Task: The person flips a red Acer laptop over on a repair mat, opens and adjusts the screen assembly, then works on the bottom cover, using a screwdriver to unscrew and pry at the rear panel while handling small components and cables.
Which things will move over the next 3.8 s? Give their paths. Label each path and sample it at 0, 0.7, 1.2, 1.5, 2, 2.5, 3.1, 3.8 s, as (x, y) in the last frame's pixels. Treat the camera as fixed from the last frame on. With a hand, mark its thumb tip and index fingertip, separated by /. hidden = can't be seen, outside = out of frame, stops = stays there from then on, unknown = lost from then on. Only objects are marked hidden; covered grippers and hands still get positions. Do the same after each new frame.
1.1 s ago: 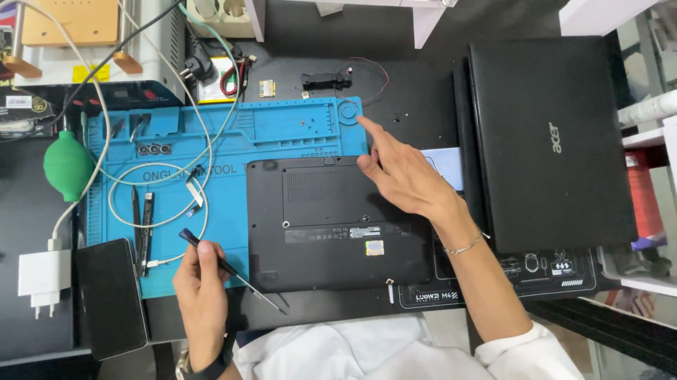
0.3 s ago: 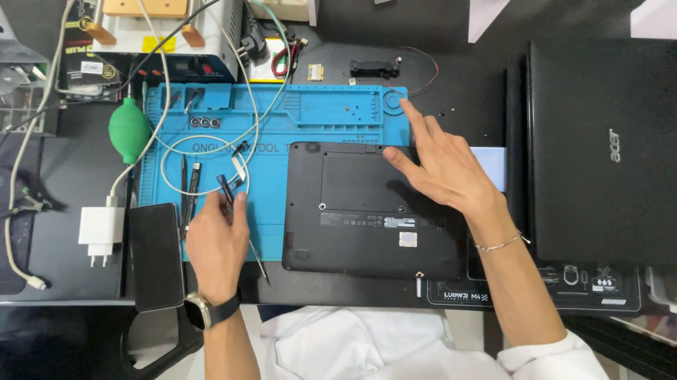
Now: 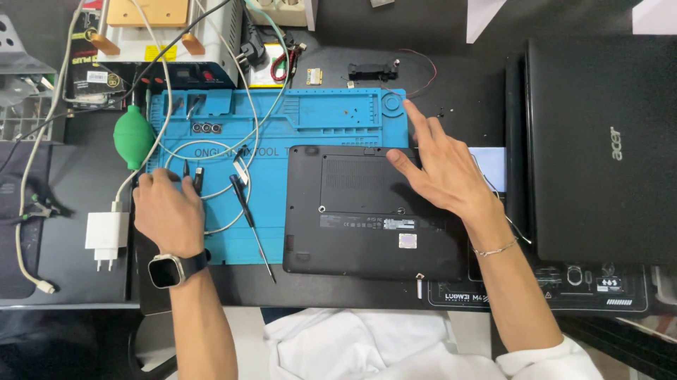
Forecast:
thin black pry tool: (186, 187) (185, 190) (191, 168) (198, 157) (237, 157) (360, 151) (447, 145) (430, 147)
left hand: (187, 179)/(171, 179) (177, 161)/(172, 158) (181, 141)/(185, 141) (195, 150)/(196, 146) (230, 165)/(235, 155) (340, 157)/(345, 152) (427, 148)/(417, 154) (413, 144)/(417, 147)
right hand: (386, 152)/(408, 97) (385, 150)/(412, 97) (387, 152)/(417, 97) (383, 152)/(415, 98) (400, 144)/(418, 100) (463, 143)/(450, 111) (480, 135)/(465, 111) (470, 134)/(457, 119)

